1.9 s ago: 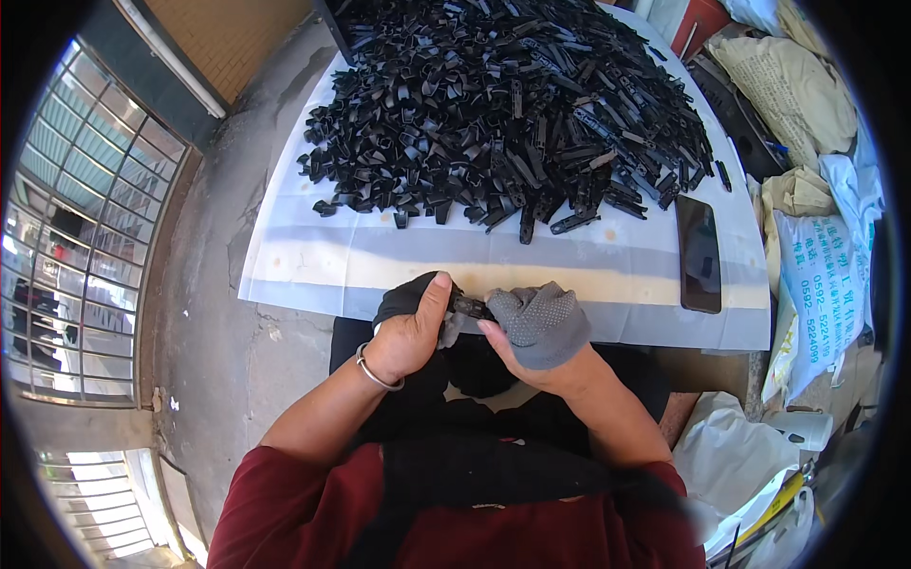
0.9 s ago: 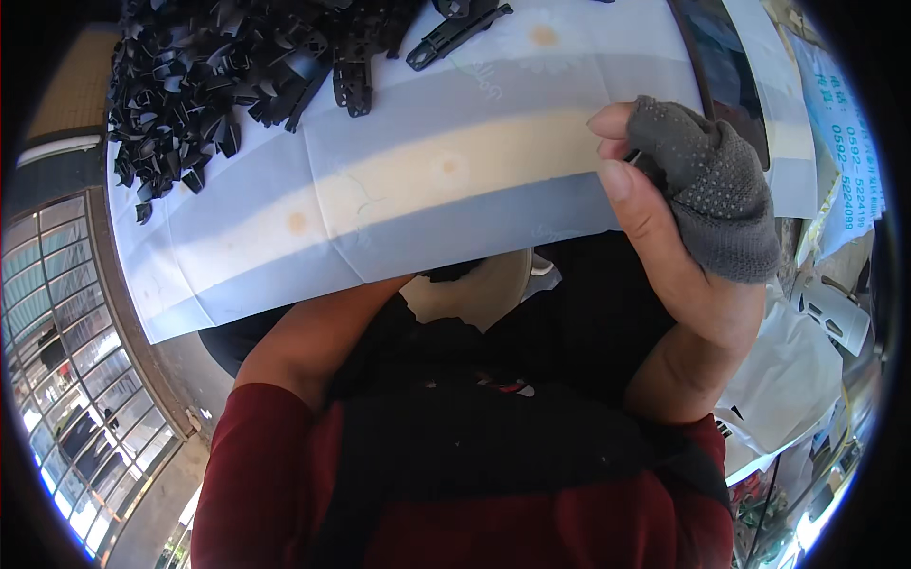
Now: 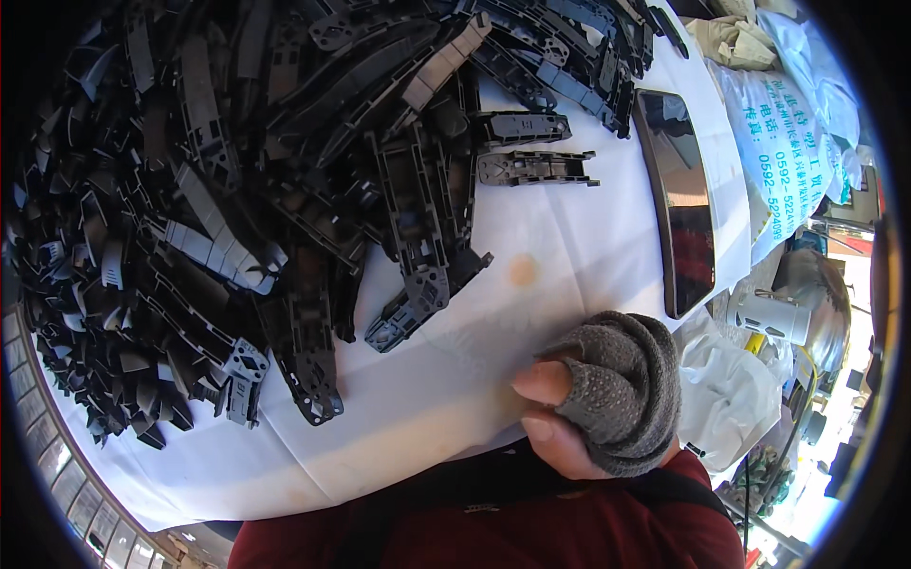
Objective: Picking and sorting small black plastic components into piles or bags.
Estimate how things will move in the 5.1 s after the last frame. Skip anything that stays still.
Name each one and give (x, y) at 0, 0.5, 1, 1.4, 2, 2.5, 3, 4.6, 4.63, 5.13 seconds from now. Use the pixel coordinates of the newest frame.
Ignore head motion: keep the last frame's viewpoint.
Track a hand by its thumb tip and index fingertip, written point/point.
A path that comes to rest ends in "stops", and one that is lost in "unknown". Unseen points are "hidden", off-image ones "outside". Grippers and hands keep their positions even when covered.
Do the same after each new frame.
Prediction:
long black plastic piece: hidden hidden (326, 402) (358, 515) (334, 491) (341, 501) hidden hidden hidden hidden
long black plastic piece: hidden hidden hidden hidden hidden hidden hidden (340, 468) (349, 482) (342, 496)
left hand: (467, 369)/(468, 356) (428, 358)/(422, 342) (324, 478)/(288, 449) (324, 483)/(255, 450) (249, 481)/(294, 458) (296, 517)/(311, 491) (192, 430)/(161, 391) (320, 504)/(302, 481) (313, 511)/(296, 481) (297, 485)/(334, 430)
right hand: (516, 417)/(515, 374) (482, 260)/(469, 230) (353, 406)/(356, 380) (365, 525)/(330, 504) (369, 528)/(349, 495) (369, 504)/(349, 480) (295, 438)/(281, 383) (344, 484)/(327, 458) (347, 493)/(327, 472) (346, 515)/(330, 495)

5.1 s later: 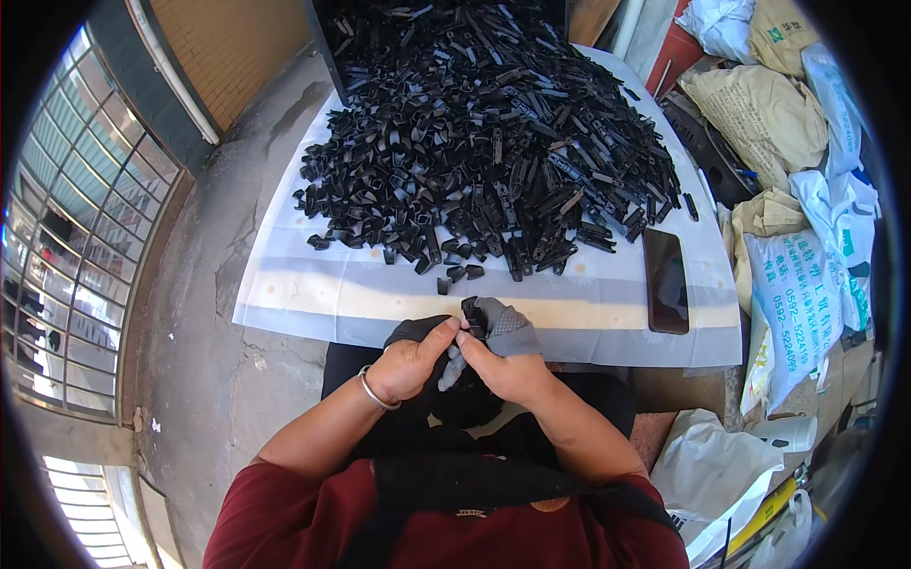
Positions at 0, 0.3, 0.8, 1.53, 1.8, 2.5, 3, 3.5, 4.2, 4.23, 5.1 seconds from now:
long black plastic piece: (474, 317) (471, 322) (461, 336) hidden hidden hidden hidden hidden hidden hidden hidden
long black plastic piece: hidden hidden hidden hidden hidden (471, 311) (457, 326) (454, 340) stops
small black plastic cap: hidden (471, 304) (471, 304) (471, 304) (476, 307) (450, 333) hidden hidden hidden hidden hidden
left hand: (444, 318)/(468, 325) (430, 303)/(445, 322) (432, 305)/(444, 324) (456, 326)/(444, 328) (469, 310)/(468, 294) (446, 332)/(441, 285) (428, 314)/(448, 325) (436, 315)/(442, 329) (425, 304)/(452, 326) (423, 304)/(447, 327) (430, 308)/(441, 326)
right hand: (464, 333)/(466, 318) (475, 340)/(480, 320) (472, 352)/(474, 334) (490, 328)/(497, 317) (526, 276)/(515, 259) (476, 326)/(477, 305) (453, 346)/(460, 323) (461, 355)/(465, 333) (458, 359)/(462, 332) (461, 358)/(465, 332) (462, 353)/(468, 336)

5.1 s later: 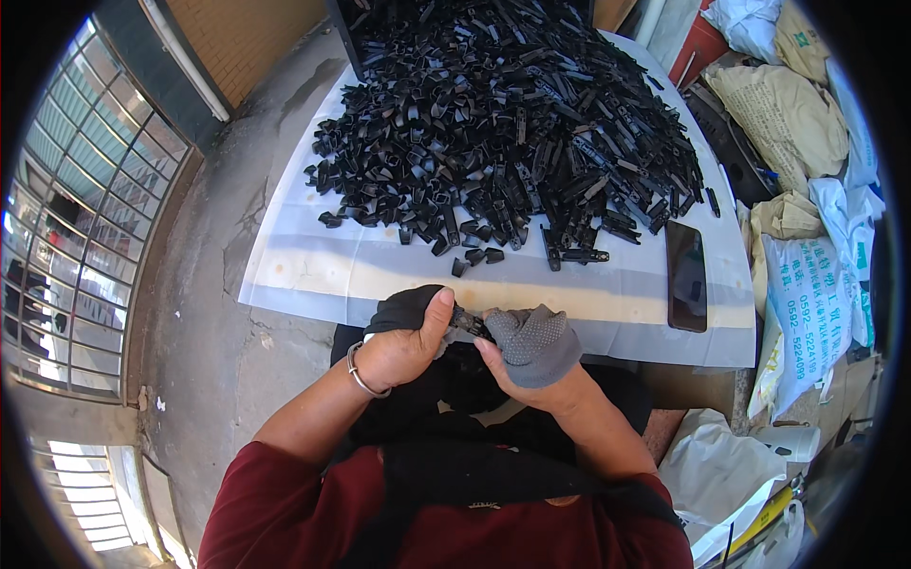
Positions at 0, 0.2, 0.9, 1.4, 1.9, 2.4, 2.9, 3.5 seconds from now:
long black plastic piece: (470, 323) (471, 326) (476, 328) (471, 327) (464, 341) hidden hidden hidden
left hand: (447, 292)/(457, 311) (456, 301)/(461, 315) (445, 289)/(460, 305) (452, 294)/(448, 315) (455, 257)/(439, 252) (449, 223)/(446, 208) (423, 255)/(422, 231) (443, 223)/(460, 229)
right hand: (478, 340)/(485, 323) (476, 345)/(480, 320) (482, 351)/(488, 322) (479, 352)/(487, 325) (477, 339)/(482, 318) (511, 283)/(509, 269) (467, 204)/(465, 195) (502, 198)/(514, 190)

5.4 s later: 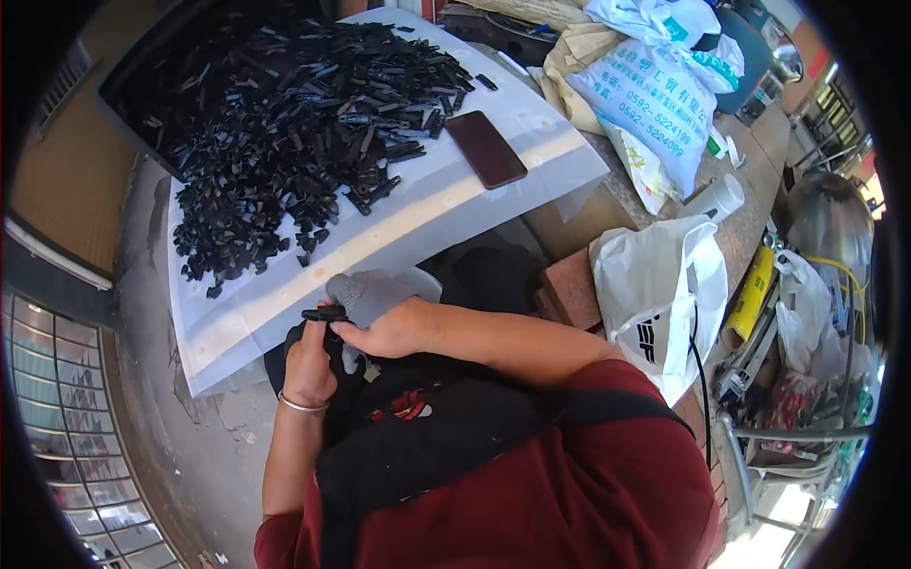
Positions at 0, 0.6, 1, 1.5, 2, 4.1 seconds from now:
long black plastic piece: (325, 313) (361, 314) (363, 320) hidden hidden hidden
left hand: (317, 307)/(334, 298) (327, 311)/(345, 316) (340, 310)/(353, 322) (336, 312)/(351, 311) (324, 298)/(331, 277) (559, 405)/(567, 344)
right hand: (339, 328)/(338, 301) (377, 326)/(370, 301) (372, 333)/(370, 310) (386, 214)/(387, 209) (348, 268)/(335, 247) (387, 332)/(398, 320)

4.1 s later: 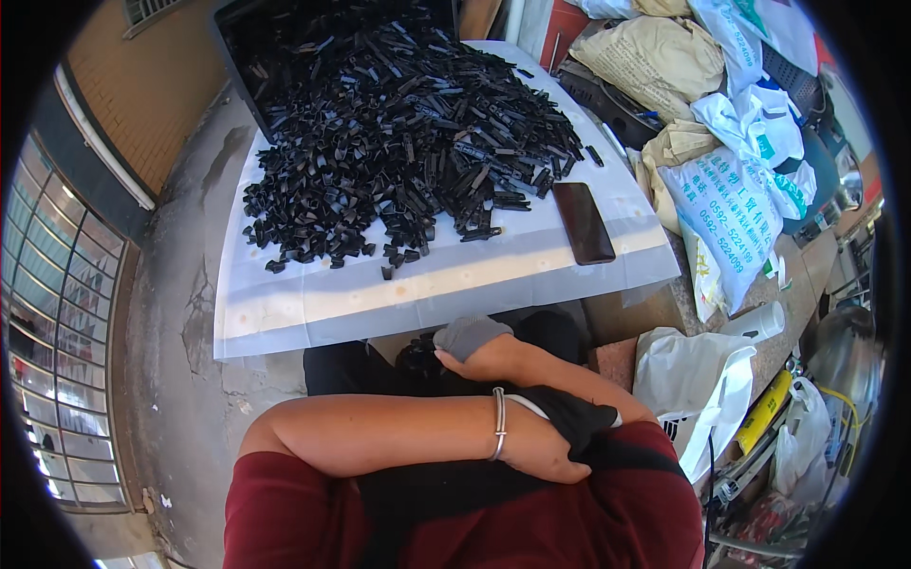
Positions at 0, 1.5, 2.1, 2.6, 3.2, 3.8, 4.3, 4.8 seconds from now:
long black plastic piece: hidden (401, 263) (418, 297) (419, 296) (421, 308) hidden hidden hidden
long black plastic piece: hidden hidden hidden hidden hidden (445, 231) (413, 286) (416, 285)
left hand: (596, 466)/(612, 414) (369, 279)/(367, 265) (385, 285)/(400, 299) (388, 277)/(398, 299) (411, 288)/(412, 303) (391, 270)/(389, 262) (405, 275)/(417, 277) (383, 266)/(396, 293)
right hand: (439, 360)/(451, 351) (413, 278)/(415, 265) (412, 306)/(414, 284) (432, 303)/(436, 293) (421, 318)/(419, 300) (461, 239)/(453, 218) (422, 291)/(426, 268) (431, 291)/(437, 279)

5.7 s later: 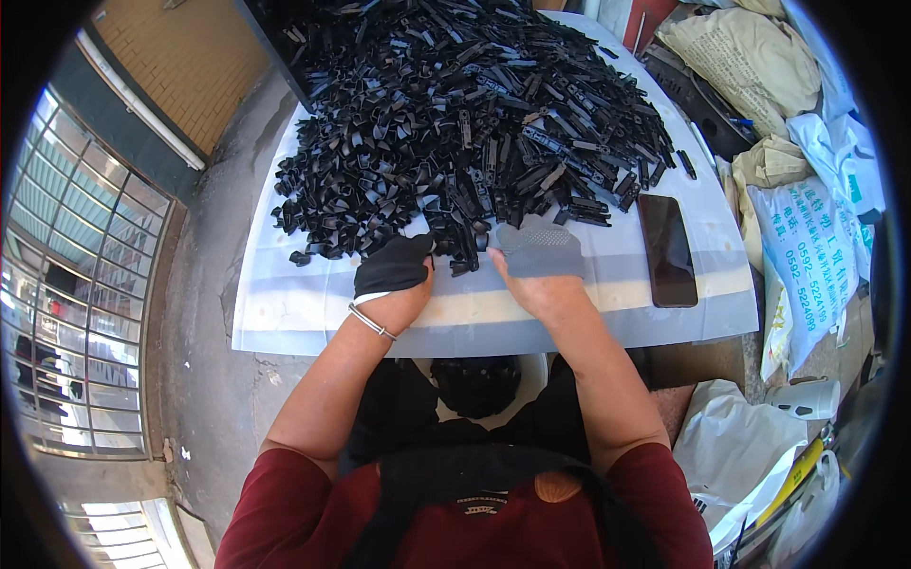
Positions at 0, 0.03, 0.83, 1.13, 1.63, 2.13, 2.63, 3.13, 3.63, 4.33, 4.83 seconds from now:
long black plastic piece: hidden hidden (458, 300) (460, 304) (452, 315) (442, 325) (442, 321) hidden hidden hidden hidden
small black plastic cap: hidden hidden hidden (461, 271) (461, 271) (461, 271) (461, 271) (457, 269) (453, 268) (433, 289) hidden
long black plastic piece: hidden hidden hidden hidden hidden hidden hidden hidden (489, 286) (475, 306) (464, 322)
left hand: (427, 257)/(421, 244) (427, 262)/(424, 247) (439, 296)/(452, 311) (419, 280)/(439, 308) (443, 301)/(447, 321) (428, 304)/(436, 322) (424, 294)/(457, 316) (461, 271)/(462, 255) (449, 280)/(451, 267) (428, 290)/(425, 282) (449, 328)/(463, 311)
right hand: (506, 251)/(513, 238) (504, 253)/(511, 241) (455, 317)/(462, 289) (471, 318)/(474, 294) (465, 331)/(468, 311) (451, 340)/(462, 324) (444, 341)/(456, 319) (488, 260)/(495, 252) (507, 284)/(497, 261) (531, 232)/(537, 209) (461, 336)/(465, 306)

